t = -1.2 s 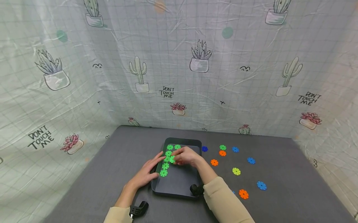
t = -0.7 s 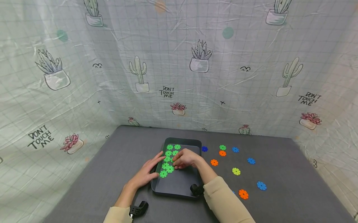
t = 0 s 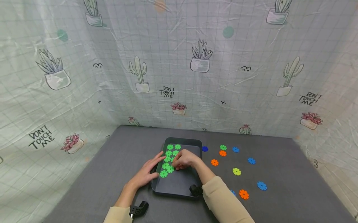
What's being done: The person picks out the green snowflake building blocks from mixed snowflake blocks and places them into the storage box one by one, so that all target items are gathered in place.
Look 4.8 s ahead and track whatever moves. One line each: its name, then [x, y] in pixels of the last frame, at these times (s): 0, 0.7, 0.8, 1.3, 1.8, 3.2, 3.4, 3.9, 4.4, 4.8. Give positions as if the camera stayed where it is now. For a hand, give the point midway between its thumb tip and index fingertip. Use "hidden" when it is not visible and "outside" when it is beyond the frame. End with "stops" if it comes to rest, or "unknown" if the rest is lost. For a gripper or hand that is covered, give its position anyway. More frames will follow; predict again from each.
right hand: [172, 166] [168, 166] [168, 166] [170, 164] [177, 154] [220, 139] [222, 141] [225, 142] [225, 145] [224, 147]

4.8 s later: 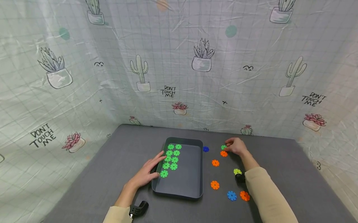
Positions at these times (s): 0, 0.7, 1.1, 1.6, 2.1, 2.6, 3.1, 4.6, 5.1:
green snowflake block: [224, 147] [224, 147] [224, 145] [216, 141] [204, 146] [190, 155] [178, 164] [172, 174] [172, 175]
right hand: [225, 147] [225, 148] [223, 146] [215, 142] [203, 146] [190, 155] [177, 164] [172, 173] [174, 170]

